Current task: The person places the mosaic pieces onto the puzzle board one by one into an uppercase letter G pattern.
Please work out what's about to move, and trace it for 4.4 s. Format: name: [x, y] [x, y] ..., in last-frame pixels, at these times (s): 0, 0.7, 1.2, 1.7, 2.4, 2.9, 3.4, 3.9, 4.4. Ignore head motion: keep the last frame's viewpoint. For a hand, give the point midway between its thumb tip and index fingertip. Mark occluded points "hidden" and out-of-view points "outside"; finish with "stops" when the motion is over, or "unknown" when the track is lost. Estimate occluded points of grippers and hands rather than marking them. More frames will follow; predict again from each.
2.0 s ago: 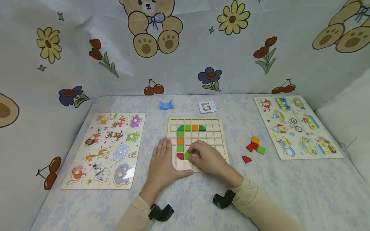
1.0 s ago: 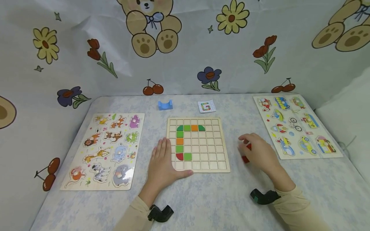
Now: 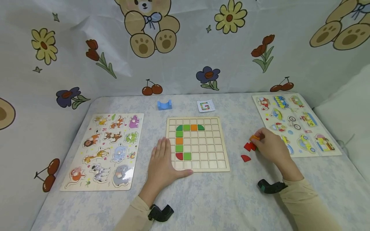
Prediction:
orange square tile: [254, 138] [205, 148] [196, 154] stops
red quarter-circle tile: [246, 158] [246, 158] [246, 158] [246, 158] [246, 158] [247, 158] [244, 155] [217, 152] [204, 153]
right hand: [256, 140] [206, 149] [196, 156] [197, 159] [238, 156] [248, 160] [244, 157] [218, 156] [206, 157]

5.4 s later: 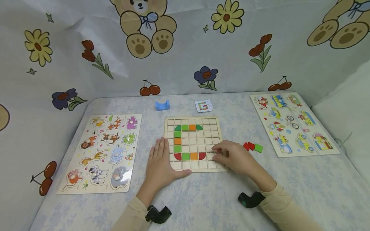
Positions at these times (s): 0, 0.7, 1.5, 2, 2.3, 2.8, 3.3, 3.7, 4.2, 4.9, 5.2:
green square tile: [258, 148] [259, 148] [242, 142] [205, 146] [201, 148] stops
red quarter-circle tile: [246, 146] [246, 146] [246, 146] [246, 146] [246, 146] [246, 146] [246, 145] [243, 146] [210, 139] [200, 141] [200, 141]
right hand: [215, 155] [259, 149] [244, 142] [205, 147] [202, 148] [213, 148] [247, 146] [244, 147] [211, 140] [201, 142] [205, 146]

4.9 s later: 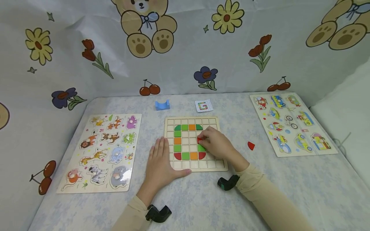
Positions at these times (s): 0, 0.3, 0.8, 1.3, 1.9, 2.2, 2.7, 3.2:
red quarter-circle tile: [251, 146] [251, 146] [250, 146] [250, 146] [238, 145] [219, 140] [195, 140] [194, 141]
right hand: [200, 142] [205, 146] [243, 142] [249, 148] [242, 147] [222, 142] [197, 141] [195, 143]

